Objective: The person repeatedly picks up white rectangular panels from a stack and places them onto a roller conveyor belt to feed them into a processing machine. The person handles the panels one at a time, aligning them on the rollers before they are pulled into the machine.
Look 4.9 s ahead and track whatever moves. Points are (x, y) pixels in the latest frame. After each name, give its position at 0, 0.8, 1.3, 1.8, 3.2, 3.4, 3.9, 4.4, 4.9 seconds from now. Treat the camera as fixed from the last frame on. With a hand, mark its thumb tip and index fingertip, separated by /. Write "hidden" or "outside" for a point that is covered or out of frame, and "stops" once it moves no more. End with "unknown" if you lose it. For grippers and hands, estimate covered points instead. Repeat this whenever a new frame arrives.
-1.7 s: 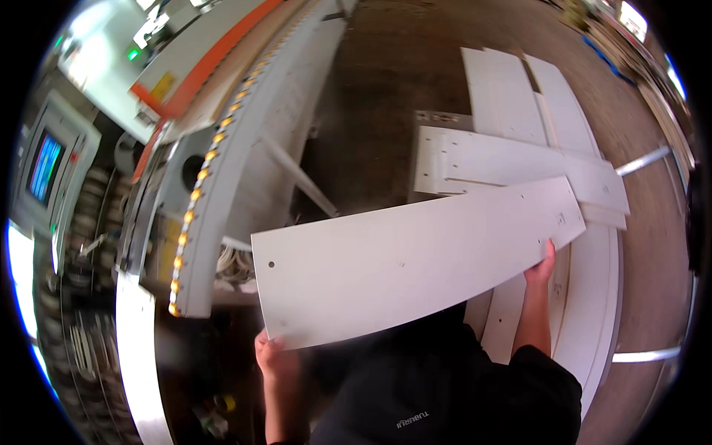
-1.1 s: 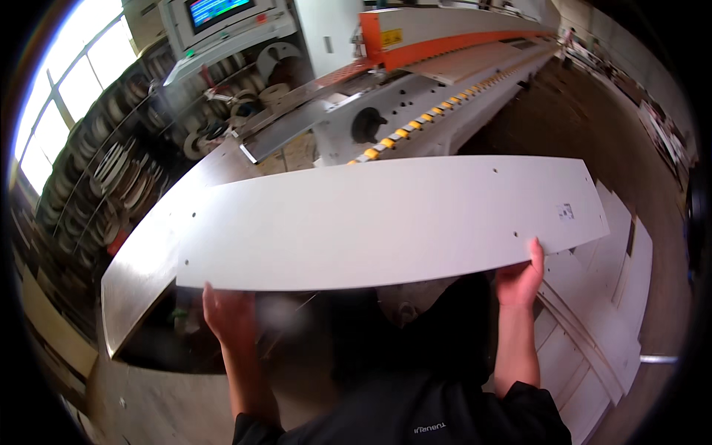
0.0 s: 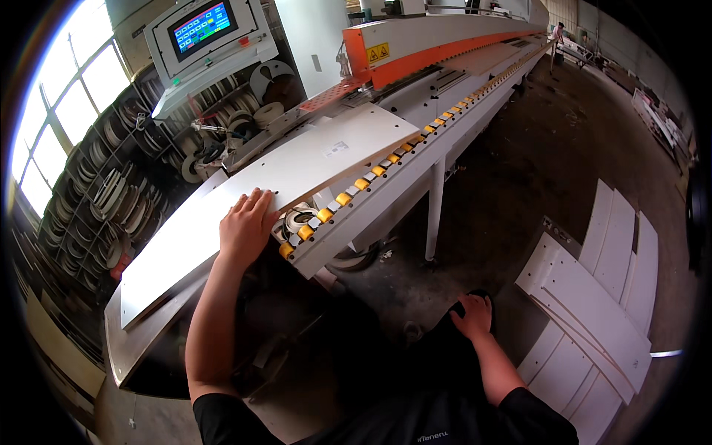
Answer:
white drilled panel with label: (256, 189) (259, 174) (267, 169) (276, 163) (367, 134) (503, 127) (503, 127) (503, 127) hidden
narrow white drilled panel: (597, 306) (597, 306) (597, 306) (597, 306) (597, 306) (597, 306) (598, 322) (579, 351) (573, 347)
left hand: (276, 213)/(268, 193) (284, 185)/(271, 173) (285, 185)/(273, 171) (326, 152)/(314, 144) (266, 195)/(272, 180) (308, 253)/(317, 236) (404, 374)/(408, 367) (408, 370)/(409, 364) (423, 361)/(425, 356)
right hand: (454, 311)/(462, 296) (456, 305)/(465, 294) (448, 307)/(457, 296) (455, 307)/(461, 298) (479, 293)/(479, 291) (526, 300)/(526, 300) (533, 295)/(551, 287) (537, 365)/(543, 368) (541, 350)/(536, 345)

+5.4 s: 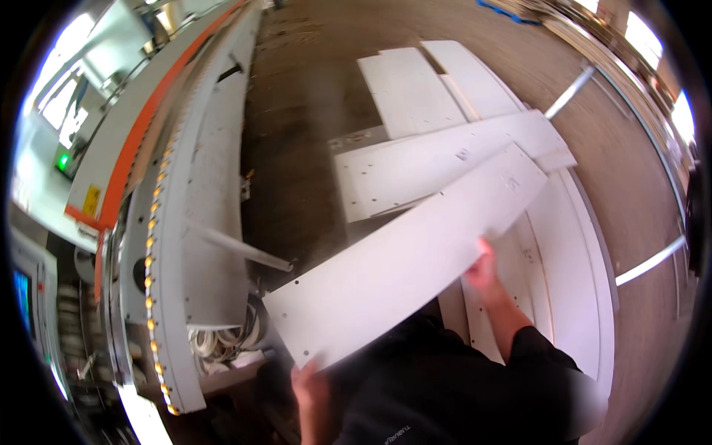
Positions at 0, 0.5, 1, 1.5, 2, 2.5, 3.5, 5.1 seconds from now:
narrow white drilled panel: (417, 256) (329, 312) (195, 358) (135, 412) (116, 391) (112, 382) (110, 335) (133, 201)
left hand: (310, 362)/(310, 347) outside/(232, 440) outside (178, 420)/(159, 408) (145, 391)/(135, 383) (143, 384)/(133, 378) (129, 311)/(123, 313) (195, 376)/(184, 360)
right hand: (479, 237)/(464, 236) (474, 215)/(454, 208) (270, 252)/(260, 242) (220, 359)/(219, 357) (318, 293)/(310, 277) (324, 291)/(320, 276) (329, 286)/(325, 272) (383, 218)/(379, 227)

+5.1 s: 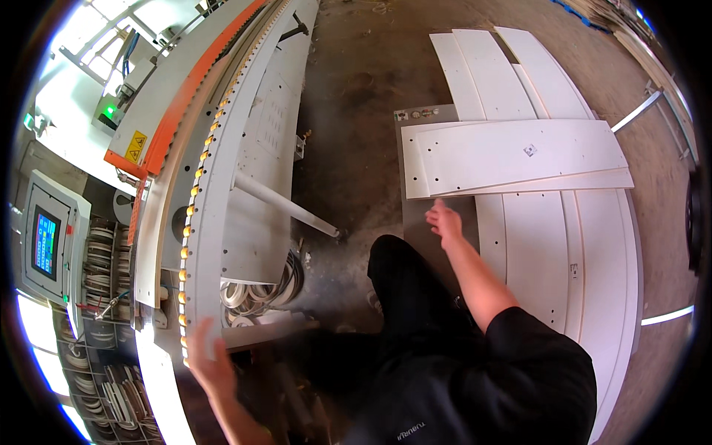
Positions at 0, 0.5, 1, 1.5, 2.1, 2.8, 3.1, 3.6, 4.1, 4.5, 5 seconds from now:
white drilled panel with central label: (525, 154) (522, 159) (505, 187) (481, 234) (436, 276) (365, 299) (261, 338) (195, 335) (148, 353) (147, 335) (146, 304)
left hand: (218, 338)/(210, 321) (384, 360)/(382, 350) (378, 319)/(380, 309) (372, 275)/(377, 274) (306, 338)/(309, 329) (236, 409)/(235, 386) outside/(206, 436) (242, 444)/(238, 432) (179, 349)/(161, 337) (170, 317)/(155, 308) (169, 278)/(156, 270)
right hand: (437, 200)/(431, 209) (463, 190)/(457, 197) (461, 248)/(451, 247) (483, 271)/(462, 272) (559, 221)/(546, 216) (544, 184)/(524, 174) (467, 173)/(440, 170) (218, 292)/(224, 290) (308, 289)/(309, 285) (371, 260)/(366, 245) (371, 267)/(369, 249)

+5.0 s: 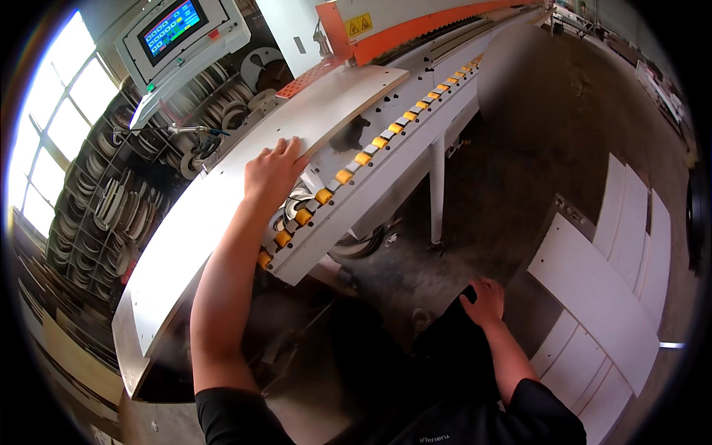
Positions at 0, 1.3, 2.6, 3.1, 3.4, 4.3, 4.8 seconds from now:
white drilled panel with central label: (254, 161) (298, 126) (406, 78) hidden hidden hidden hidden
wide white drilled panel: (601, 298) (601, 298) (585, 315) (546, 350) (538, 354) (537, 356) (546, 355)
left hand: (305, 160)/(295, 142) (245, 201)/(241, 182) (438, 322)/(439, 312) (456, 320)/(452, 316) (449, 317)/(449, 318) (440, 300)/(432, 304) (437, 353)/(436, 355)
right hand: (465, 297)/(473, 282) (468, 289)/(474, 280) (528, 340)/(521, 335) (502, 397)/(483, 410) (524, 393)/(508, 399) (520, 393)/(508, 395) (513, 395)/(510, 387)

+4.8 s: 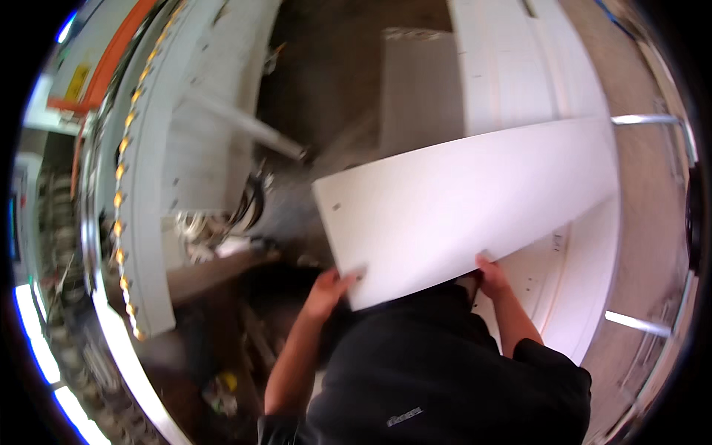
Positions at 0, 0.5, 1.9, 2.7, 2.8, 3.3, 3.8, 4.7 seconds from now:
wide white drilled panel: (473, 206) (480, 205) (132, 373) (124, 343) (122, 341) (118, 314) (111, 304) (69, 72)
left hand: (352, 275)/(358, 274) (329, 307)/(331, 285) outside/(216, 443) (198, 435)/(203, 419) (191, 431)/(198, 418) (181, 419)/(190, 413) (155, 369)/(161, 357) (307, 310)/(303, 295)
right hand: (476, 255)/(468, 247) (555, 223)/(545, 209) (164, 294)/(165, 272) (136, 283)/(119, 227) (130, 280)/(116, 224) (124, 266)/(112, 195) (136, 197)/(126, 155) (354, 212)/(350, 202)

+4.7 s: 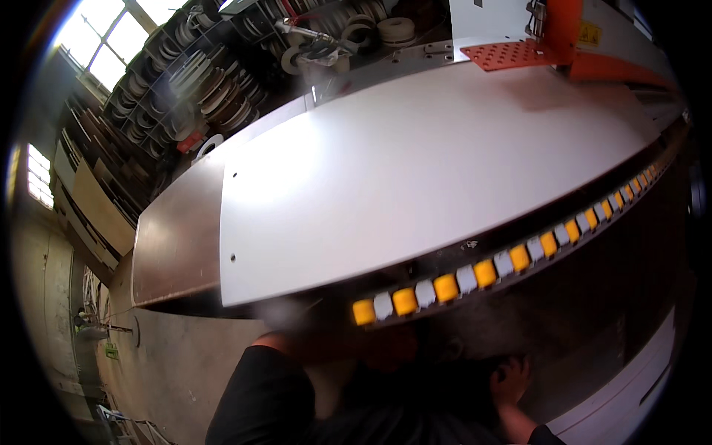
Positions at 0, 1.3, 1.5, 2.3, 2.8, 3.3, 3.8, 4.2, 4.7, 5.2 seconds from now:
left hand: (399, 366)/(412, 358) (382, 392)/(389, 379) (409, 383)/(416, 366) (394, 328)/(401, 321) (304, 433)/(316, 432) outside outside outside outside outside
right hand: (496, 376)/(502, 369) (483, 426)/(480, 427) (466, 438)/(466, 435) (298, 443)/(300, 441) (243, 442)/(247, 435) (222, 424)/(226, 420) (190, 405)/(192, 398) (176, 430)/(179, 426) outside outside

